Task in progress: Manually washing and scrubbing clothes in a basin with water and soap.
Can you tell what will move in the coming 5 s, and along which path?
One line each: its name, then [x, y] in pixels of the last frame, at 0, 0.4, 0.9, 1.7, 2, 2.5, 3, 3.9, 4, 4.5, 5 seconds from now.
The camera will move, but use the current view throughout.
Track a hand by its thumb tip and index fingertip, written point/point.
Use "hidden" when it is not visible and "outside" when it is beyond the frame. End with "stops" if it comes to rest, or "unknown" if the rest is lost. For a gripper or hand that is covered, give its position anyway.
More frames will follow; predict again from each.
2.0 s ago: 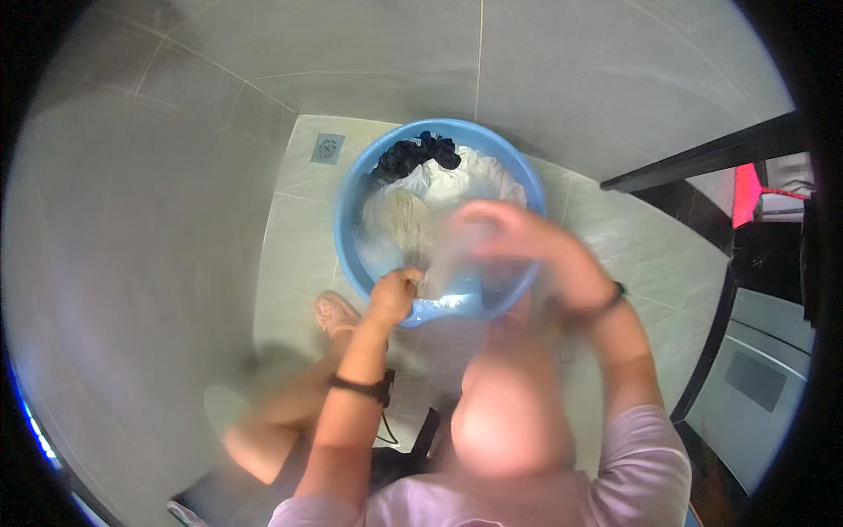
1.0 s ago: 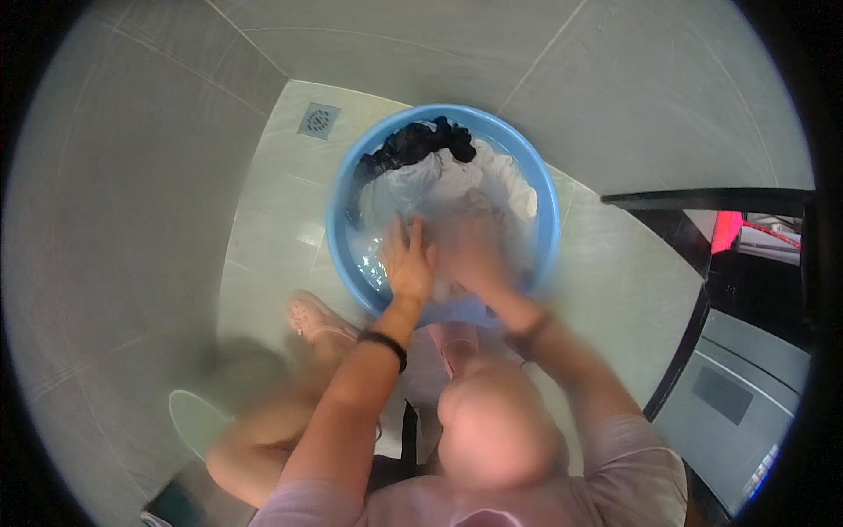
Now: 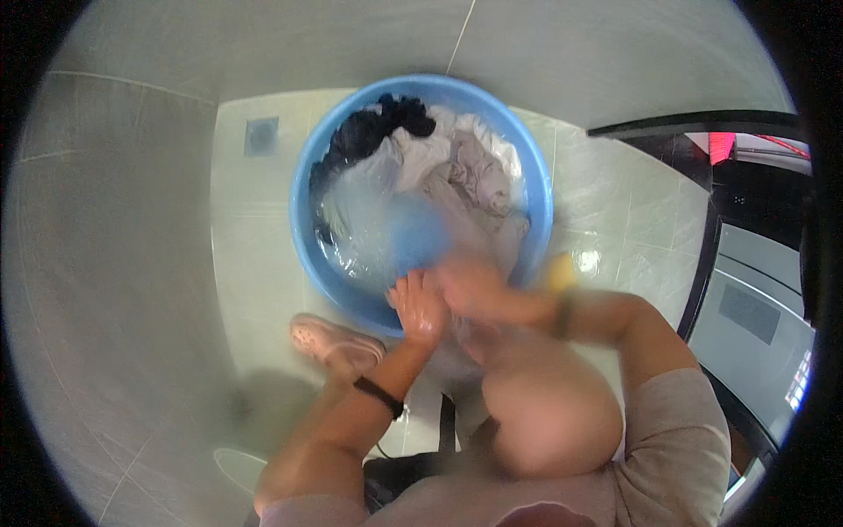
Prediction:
beige-gray garment: [472, 217] [459, 212] [510, 193] [453, 137] [460, 148] [452, 249] [456, 236] [459, 202] [466, 217] [443, 223] [477, 198]
left hand: [431, 258]/[422, 247] [403, 263]/[400, 252] [438, 224]/[430, 218] [379, 146]/[372, 140] [394, 184]/[387, 182] [420, 304]/[414, 295] [411, 262]/[397, 250] [398, 216]/[386, 215] [413, 231]/[398, 222] [406, 239]/[399, 233] [430, 225]/[419, 211]
right hand: [436, 259]/[434, 239] [499, 179]/[510, 174] [441, 241]/[443, 232] [392, 146]/[396, 137] [391, 188]/[395, 171] [407, 272]/[419, 266] [411, 269]/[412, 259] [415, 220]/[422, 206] [422, 234]/[427, 214] [436, 247]/[445, 236] [434, 226]/[435, 216]

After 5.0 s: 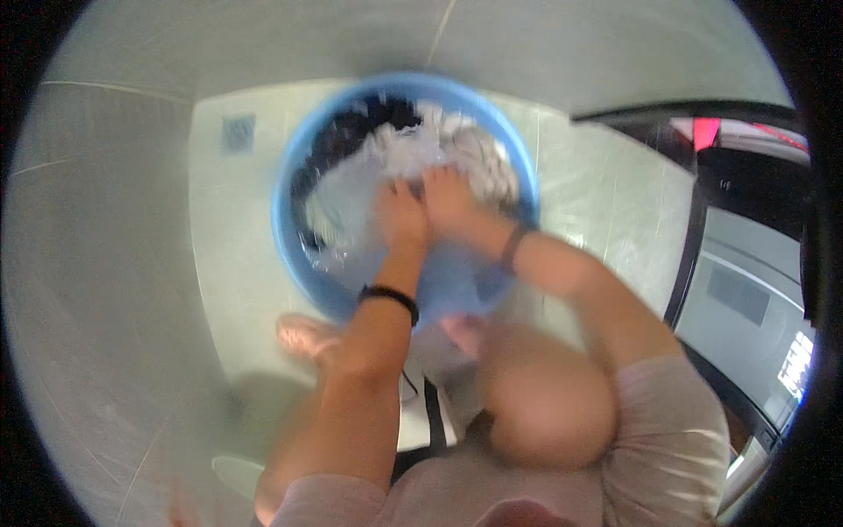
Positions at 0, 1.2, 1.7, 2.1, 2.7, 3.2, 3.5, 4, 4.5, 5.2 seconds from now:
beige-gray garment: [472, 174] [415, 298] [414, 292] [330, 272] [393, 342] [338, 283] [323, 279] [415, 282] [363, 318] [353, 271]
left hand: [423, 205]/[410, 190] [330, 327]/[325, 304] [387, 246]/[379, 227] [404, 214]/[399, 210] [430, 304]/[422, 288] [392, 233]/[379, 222] [409, 222]/[394, 214] [415, 274]/[405, 264] [415, 280]/[404, 270] [412, 225]/[399, 221]
right hand: [426, 206]/[427, 196] [411, 267]/[408, 244] [431, 233]/[421, 216] [414, 224]/[414, 204] [444, 302]/[439, 289] [408, 242]/[405, 231] [431, 221]/[430, 215] [434, 290]/[430, 280] [422, 279]/[418, 264] [410, 230]/[419, 220]

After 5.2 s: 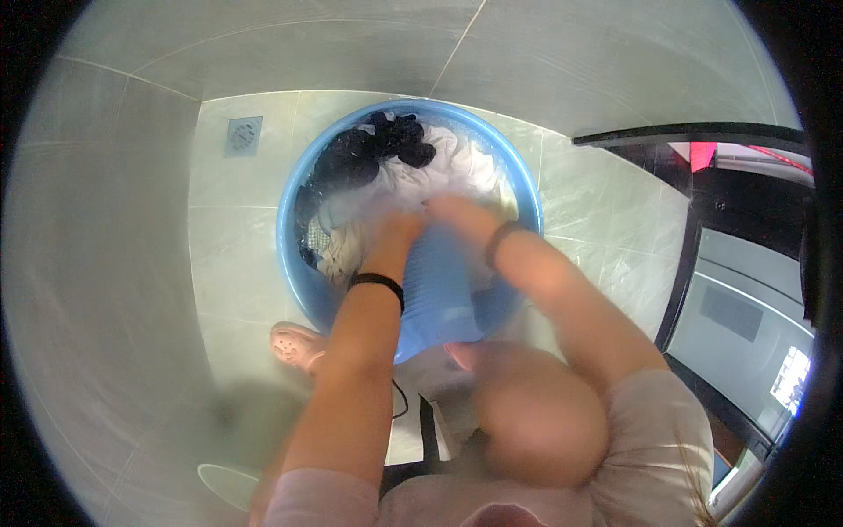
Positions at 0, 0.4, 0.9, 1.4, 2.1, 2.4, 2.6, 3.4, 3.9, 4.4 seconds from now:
beige-gray garment: [366, 231] [432, 252] [560, 385] [467, 245] [483, 229] [475, 235] [452, 208] [445, 225] stops
blue plastic washboard basin: [410, 229] [410, 229] [410, 229] [410, 229] [410, 229] [410, 229] [410, 229] [417, 216] [434, 207] [431, 207]
left hand: [427, 211]/[413, 208] [418, 268]/[400, 228] [442, 311]/[414, 274] [457, 257]/[455, 230] [440, 271]/[435, 260] [431, 281]/[421, 264] [414, 224]/[402, 215] [337, 277]/[329, 266] [338, 263]/[328, 257] [319, 280]/[291, 267]
right hand: [424, 216]/[433, 209] [460, 240]/[457, 223] [675, 267]/[660, 239] [468, 220]/[458, 201] [446, 282]/[439, 265] [437, 278]/[437, 264] [412, 212]/[417, 209] [532, 193]/[543, 180] [545, 176]/[558, 163] [570, 251]/[569, 228]

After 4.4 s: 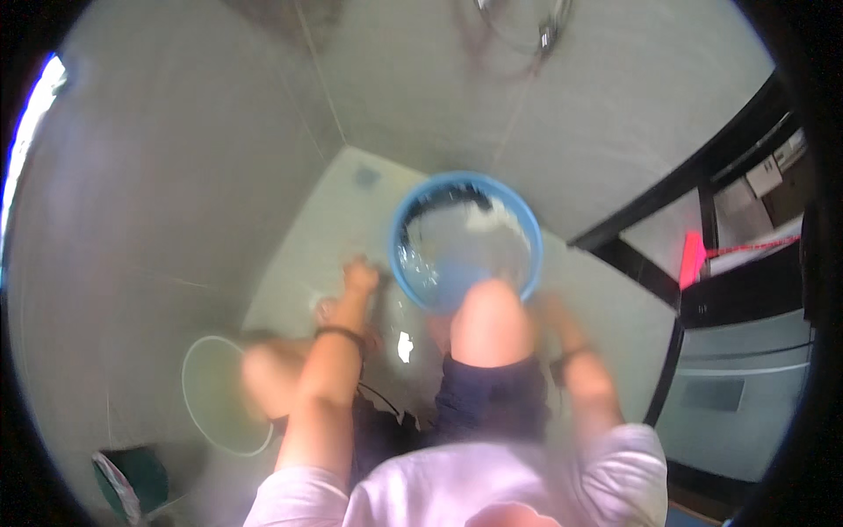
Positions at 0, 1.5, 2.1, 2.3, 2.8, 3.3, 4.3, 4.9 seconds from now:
beige-gray garment: [472, 248] [472, 248] [483, 239] [508, 262] [502, 272] [513, 264] [518, 263] [483, 260]
left hand: [399, 254]/[384, 244] [413, 279]/[412, 265] [458, 238]/[454, 231] [473, 270]/[471, 263] [467, 268]/[466, 262] [471, 251]/[468, 248] [459, 281]/[457, 279] [465, 257]/[458, 247]
right hand: [556, 299]/[557, 284] [663, 464]/[677, 496] [477, 244]/[479, 244] [478, 275]/[481, 273] [474, 260]/[476, 257] [477, 254]/[482, 244] [470, 268]/[472, 263] [488, 261]/[490, 267]

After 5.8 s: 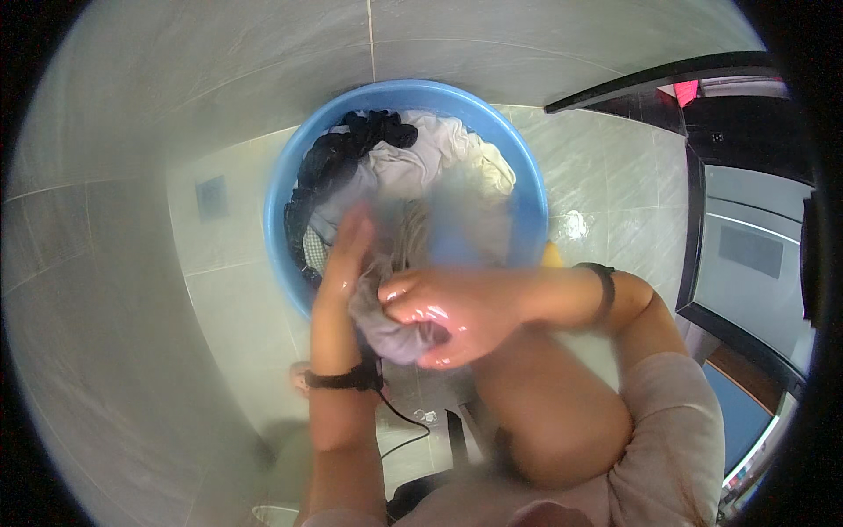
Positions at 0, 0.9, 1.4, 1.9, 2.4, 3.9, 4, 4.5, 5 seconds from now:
beige-gray garment: [395, 283] [399, 296] [384, 260] [473, 249] [478, 271] [441, 221] [442, 221] [457, 208] [446, 226]
left hand: [366, 213]/[371, 200] [431, 259]/[418, 249] [428, 239]/[409, 231] [430, 254]/[419, 245] [443, 277]/[433, 270] [420, 236]/[405, 219] [424, 246]/[405, 221] [441, 232]/[417, 205] [431, 242]/[410, 221]
right hand: [430, 333]/[418, 309] [438, 257]/[434, 246] [430, 238]/[431, 231] [443, 261]/[442, 249] [449, 265]/[451, 257] [471, 209]/[475, 202] [470, 205]/[473, 202] [477, 205]/[476, 185] unknown

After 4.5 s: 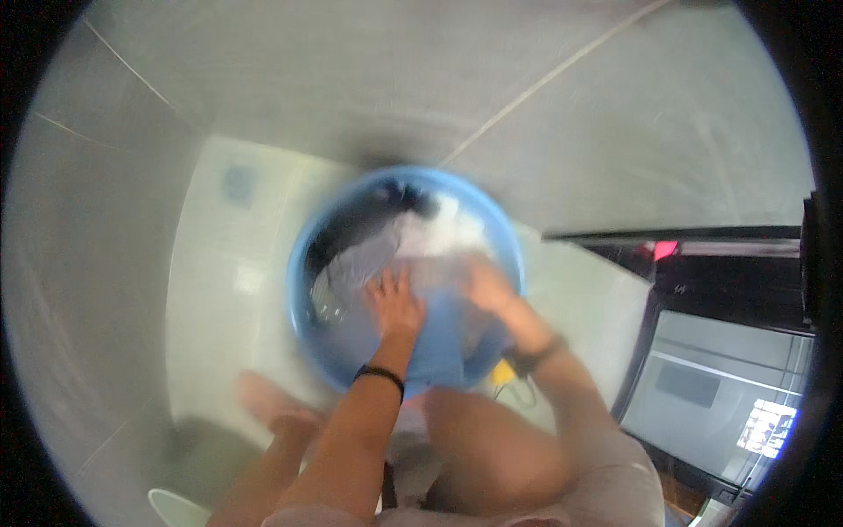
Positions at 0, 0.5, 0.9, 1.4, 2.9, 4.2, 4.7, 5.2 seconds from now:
beige-gray garment: [437, 277] [421, 292] [411, 300] [412, 290] [439, 350] [455, 239] [475, 197] [473, 260]
left hand: [416, 296]/[399, 265] [402, 304]/[386, 278] [396, 313]/[381, 287] [390, 301]/[378, 273] [355, 308]/[373, 315] [386, 192]/[444, 198] [458, 187]/[445, 158] [464, 254]/[475, 241]

